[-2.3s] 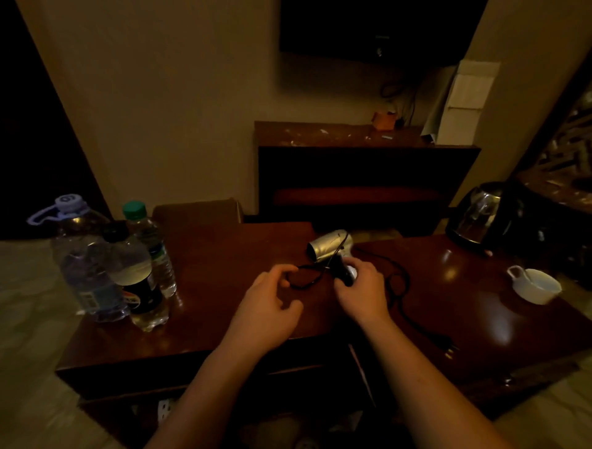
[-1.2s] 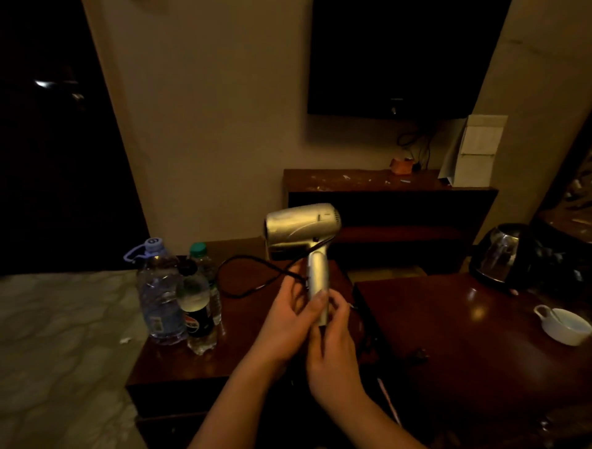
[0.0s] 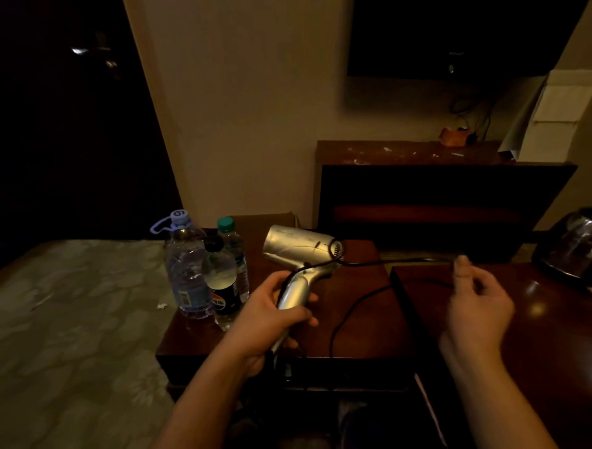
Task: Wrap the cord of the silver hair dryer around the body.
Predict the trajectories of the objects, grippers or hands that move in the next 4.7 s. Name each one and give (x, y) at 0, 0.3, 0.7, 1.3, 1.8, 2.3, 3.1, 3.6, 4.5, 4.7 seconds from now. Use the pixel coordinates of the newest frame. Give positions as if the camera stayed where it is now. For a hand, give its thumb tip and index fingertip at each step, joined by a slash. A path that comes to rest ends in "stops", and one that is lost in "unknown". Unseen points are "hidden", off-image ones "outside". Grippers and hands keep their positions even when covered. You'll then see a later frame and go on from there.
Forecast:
silver hair dryer with black cord: (303, 261) (306, 254) (299, 247) (307, 251) (315, 267) (354, 349) (258, 214) (229, 184) (304, 219) (281, 202)
left hand: (314, 313)/(304, 275) (320, 303)/(307, 265) (312, 298)/(298, 261) (324, 302)/(313, 268) (320, 322)/(310, 279) (305, 370)/(320, 270) (295, 256)/(294, 245) (272, 226)/(270, 217) (314, 292)/(316, 278) (290, 282)/(292, 265)
right hand: (466, 255)/(456, 267) (382, 273)/(378, 253) (320, 276)/(331, 295) (428, 273)/(423, 281) (314, 297)/(322, 278) (381, 255)/(382, 256) (278, 374)/(272, 381) (289, 382)/(293, 363) (329, 326)/(327, 311) (364, 289)/(357, 289)

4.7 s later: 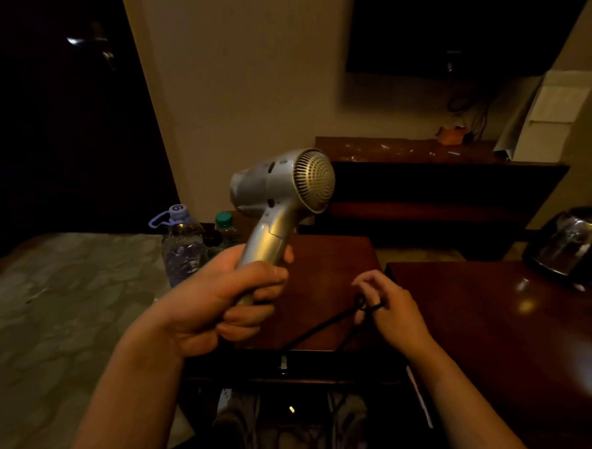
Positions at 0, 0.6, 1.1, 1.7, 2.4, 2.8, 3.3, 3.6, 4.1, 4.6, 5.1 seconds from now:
silver hair dryer with black cord: (279, 199) (305, 274) (337, 341) (305, 248) (373, 372) (296, 229) (332, 321) (369, 349) (323, 246) (347, 290) (393, 385)
left hand: (287, 277)/(290, 260) (290, 321)/(294, 305) (307, 349)/(306, 352) (294, 280)/(288, 248) (318, 371)/(346, 335) (294, 265)/(273, 246) (315, 326)/(329, 287) (318, 344)/(347, 307) (274, 255)/(294, 272) (301, 285)/(299, 295) (317, 329)/(320, 344)
right hand: (359, 285)/(353, 285) (377, 288)/(376, 303) (353, 293)/(356, 287) (328, 296)/(330, 314) (346, 307)/(359, 290) (288, 312)/(287, 334) (327, 299)/(331, 293) (355, 291)/(360, 281) (313, 320)/(318, 348) (338, 316)/(337, 306) (336, 294)/(351, 301)

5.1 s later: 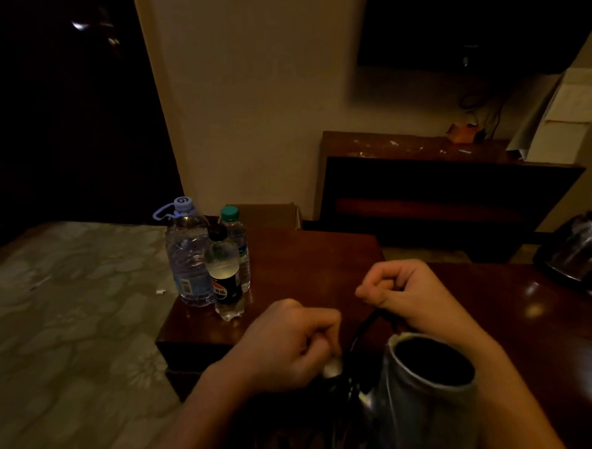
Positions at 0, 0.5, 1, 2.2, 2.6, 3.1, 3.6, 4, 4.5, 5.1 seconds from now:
silver hair dryer with black cord: (407, 393) (298, 242) (373, 372) (385, 385) (353, 280) (333, 298) (398, 400) (327, 246) (346, 346) (336, 262)
left hand: (326, 331)/(330, 347) (253, 262)/(262, 272) (311, 315)/(327, 319) (320, 333)/(321, 329) (303, 287)/(307, 288) (290, 286)/(286, 295) (325, 326)/(335, 333) (270, 272)/(284, 274) (300, 304)/(305, 299) (274, 277)/(281, 280)
right hand: (348, 295)/(363, 303) (314, 328)/(322, 347) (363, 315)/(388, 282) (363, 321)/(358, 300) (326, 340)/(301, 313) (313, 346)/(309, 335) (362, 307)/(361, 308) (300, 339)/(297, 367) (349, 315)/(354, 304) (298, 326)/(301, 362)

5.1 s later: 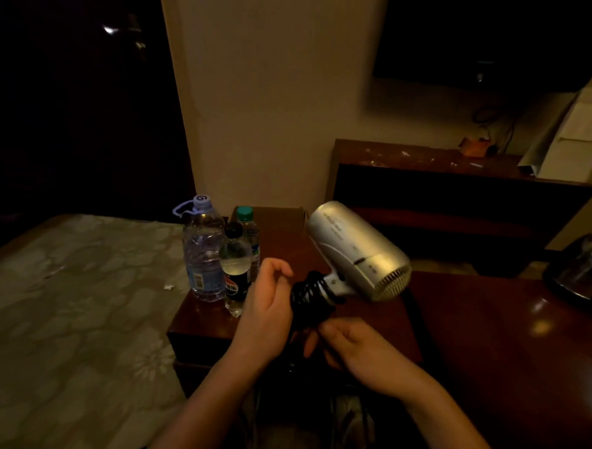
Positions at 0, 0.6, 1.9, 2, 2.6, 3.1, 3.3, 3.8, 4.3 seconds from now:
silver hair dryer with black cord: (348, 264) (348, 377) (345, 299) (321, 270) (367, 403) (323, 263) (329, 300) (318, 348) (352, 307)
left hand: (287, 275)/(294, 278) (300, 317)/(306, 321) (282, 279)/(291, 288) (259, 269)/(269, 277) (312, 337)/(319, 338) (273, 287)/(285, 294) (275, 292)/(281, 299) (314, 330)/(315, 333) (310, 309)/(335, 323)
right hand: (309, 322)/(310, 358) (370, 298)/(376, 298) (319, 341)/(327, 307) (318, 328)/(313, 347) (342, 303)/(347, 315) (306, 340)/(309, 357) (319, 359)/(322, 351) (303, 338)/(320, 314) (315, 337)/(328, 309)

